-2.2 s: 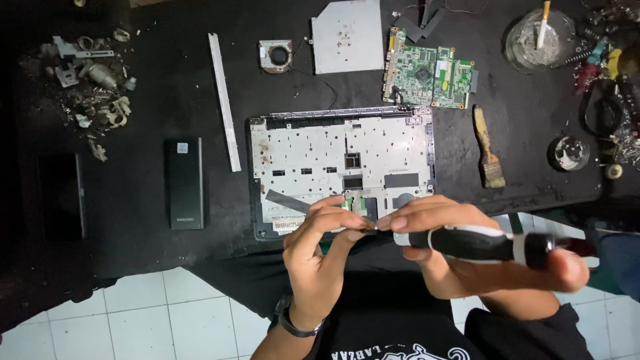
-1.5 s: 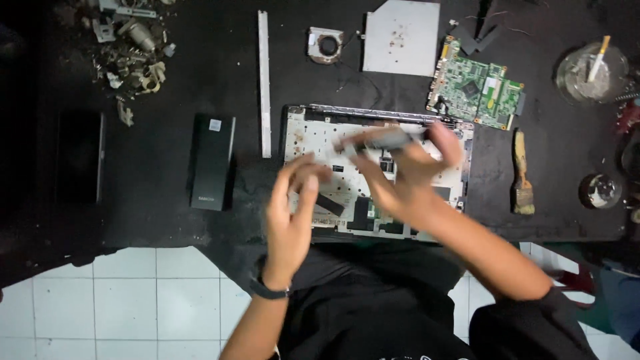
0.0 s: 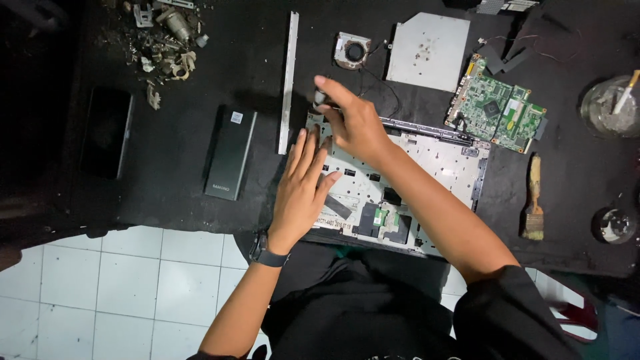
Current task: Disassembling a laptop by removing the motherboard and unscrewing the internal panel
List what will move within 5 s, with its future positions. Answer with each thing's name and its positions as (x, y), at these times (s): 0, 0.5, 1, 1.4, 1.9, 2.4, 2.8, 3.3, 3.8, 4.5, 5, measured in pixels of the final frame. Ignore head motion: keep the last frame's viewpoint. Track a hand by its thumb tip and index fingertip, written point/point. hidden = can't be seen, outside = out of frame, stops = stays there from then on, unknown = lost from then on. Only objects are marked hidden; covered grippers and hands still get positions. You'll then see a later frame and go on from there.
black and white screwdriver: (320, 98) (323, 91) (320, 95) (320, 93) (322, 97) (312, 103) (319, 99) (477, 176) (435, 306) (440, 295) (434, 289)
left hand: (341, 173)/(329, 139) (339, 172)/(328, 142) (338, 170)/(327, 143) (338, 169)/(328, 142) (338, 170)/(329, 140) (337, 170)/(329, 140) (338, 171)/(331, 139) (340, 176)/(335, 143) (331, 179)/(336, 150) (322, 232)/(319, 185) (317, 218)/(317, 174)
right hand: (324, 109)/(321, 76) (318, 109)/(324, 68) (314, 114)/(321, 74) (320, 104)/(325, 66) (315, 110)/(314, 83) (322, 110)/(310, 88) (322, 111)/(317, 83) (440, 181)/(514, 152) (431, 312)/(415, 293) (435, 286)/(424, 269) (428, 279)/(418, 266)

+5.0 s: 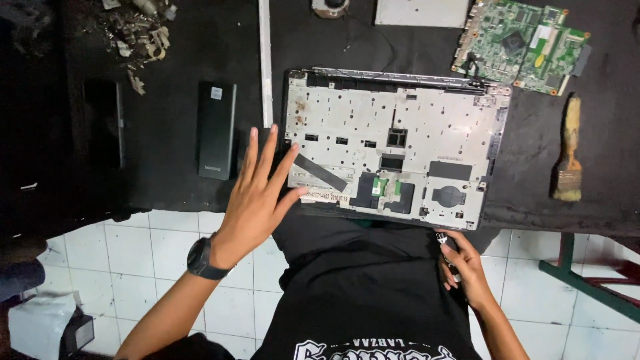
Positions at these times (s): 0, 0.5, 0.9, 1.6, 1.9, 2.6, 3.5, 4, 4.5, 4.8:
left hand: (305, 193)/(299, 146) (298, 178)/(298, 154) (298, 181)/(302, 147) (298, 184)/(301, 148) (298, 190)/(301, 155) (298, 193)/(300, 152) (300, 190)/(301, 152) (296, 185)/(300, 148) (302, 181)/(307, 145) (335, 197)/(334, 123)
right hand: (442, 247)/(432, 233) (440, 246)/(435, 242) stops

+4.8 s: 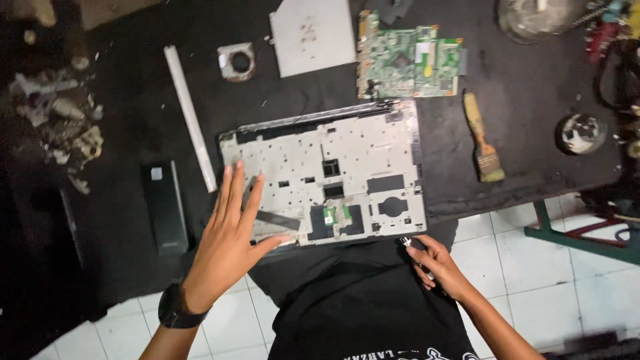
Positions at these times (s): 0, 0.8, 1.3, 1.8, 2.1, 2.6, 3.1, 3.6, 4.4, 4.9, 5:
black and white screwdriver: (418, 256) (423, 257) (419, 256) (412, 254) (416, 255) (424, 262) (418, 258) (417, 258) (431, 120) (409, 110) (411, 109)
green laptop motherboard: (410, 63) (410, 63) (410, 63) (410, 63) (410, 63) (410, 63) (415, 69) (466, 43) (410, 30) (374, 44) (372, 44)
left hand: (286, 239)/(262, 175) (289, 239)/(268, 167) (284, 246)/(265, 171) (288, 218)/(262, 166) (312, 131)/(311, 115) (409, 65)/(413, 26) (415, 70)/(410, 31) (465, 30)/(446, 10) (396, 18)/(371, 20) (364, 33)/(336, 14) (361, 45)/(332, 23)
right hand: (409, 251)/(401, 249) (401, 248)/(424, 257) (397, 244)/(430, 277) (398, 246)/(419, 258) (405, 245)/(396, 244) (416, 253)/(401, 236) (409, 251)/(396, 231) (410, 251)/(396, 232) (412, 123)/(418, 109) (396, 114)/(399, 106) (397, 115)/(400, 107)

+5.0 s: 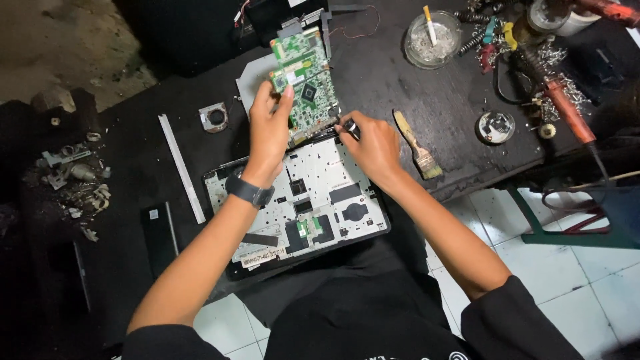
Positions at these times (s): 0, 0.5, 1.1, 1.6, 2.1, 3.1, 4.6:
black and white screwdriver: (351, 128) (354, 130) (371, 167) (373, 162) (372, 156) (349, 147) (348, 150)
green laptop motherboard: (305, 85) (302, 153) (322, 180) (325, 166) (323, 167) (325, 171) (328, 170)
left hand: (291, 85)/(274, 75) (311, 161)/(293, 161) (314, 209)/(327, 207) (324, 222)/(304, 184) (322, 219)/(300, 180) (331, 126)/(331, 127) (338, 130)/(329, 132)
right hand: (341, 134)/(343, 128) (350, 139)/(348, 127) (353, 164)/(370, 158) (362, 157)/(380, 169) (358, 157)/(373, 159) (355, 154)/(346, 137) (361, 156)/(336, 131)

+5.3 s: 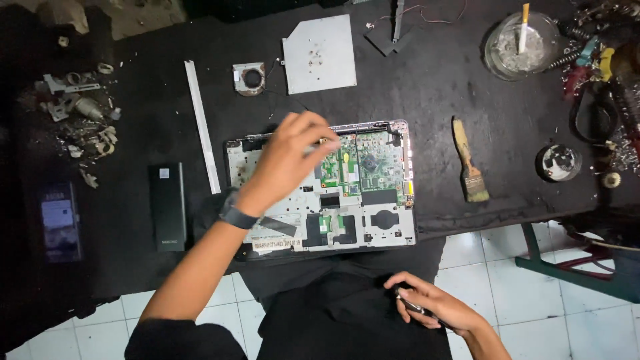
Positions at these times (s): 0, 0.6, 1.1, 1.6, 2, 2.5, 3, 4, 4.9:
black and white screwdriver: (420, 309) (405, 286) (409, 287) (410, 291) (446, 288) (441, 348) outside (430, 328) (442, 107)
left hand: (336, 148)/(337, 141) (317, 80)/(316, 76) (325, 76)/(320, 75) (321, 80)/(318, 85) (325, 218)/(321, 193) (335, 285)/(337, 247) (336, 297)/(335, 258) (349, 269)/(342, 244) (403, 212)/(402, 165)
right hand: (400, 287)/(384, 287) (396, 269)/(379, 271) (396, 269)/(380, 273) (396, 277)/(383, 280) (441, 305)/(443, 249) (408, 359)/outside outside/(423, 345) (410, 339)/(397, 287) (422, 114)/(463, 92)

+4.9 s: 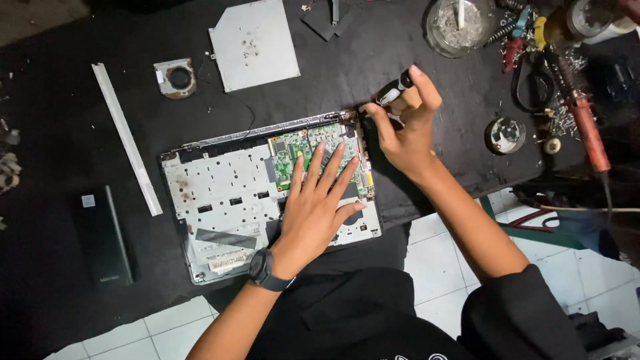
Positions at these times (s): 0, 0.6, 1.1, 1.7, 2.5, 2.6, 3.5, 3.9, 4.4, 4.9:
black and white screwdriver: (391, 92) (373, 113) (380, 106) (378, 107) (369, 100) (367, 103) (374, 109) (372, 114) (368, 109) (376, 106)
left hand: (365, 205)/(358, 157) (363, 204)/(355, 159) (365, 207)/(356, 161) (366, 208)/(357, 162) (366, 208)/(356, 162) (367, 209)/(356, 161) (367, 209)/(357, 162) (368, 210)/(356, 166) (360, 211)/(354, 170) (261, 58)/(256, 53)
right hand: (371, 101)/(409, 74) (358, 118)/(391, 86) (367, 125)/(399, 93) (367, 119)/(400, 86) (358, 122)/(377, 85) (357, 119)/(372, 84) (362, 122)/(388, 88) (361, 124)/(386, 95) (367, 125)/(378, 94) (372, 122)/(390, 97)

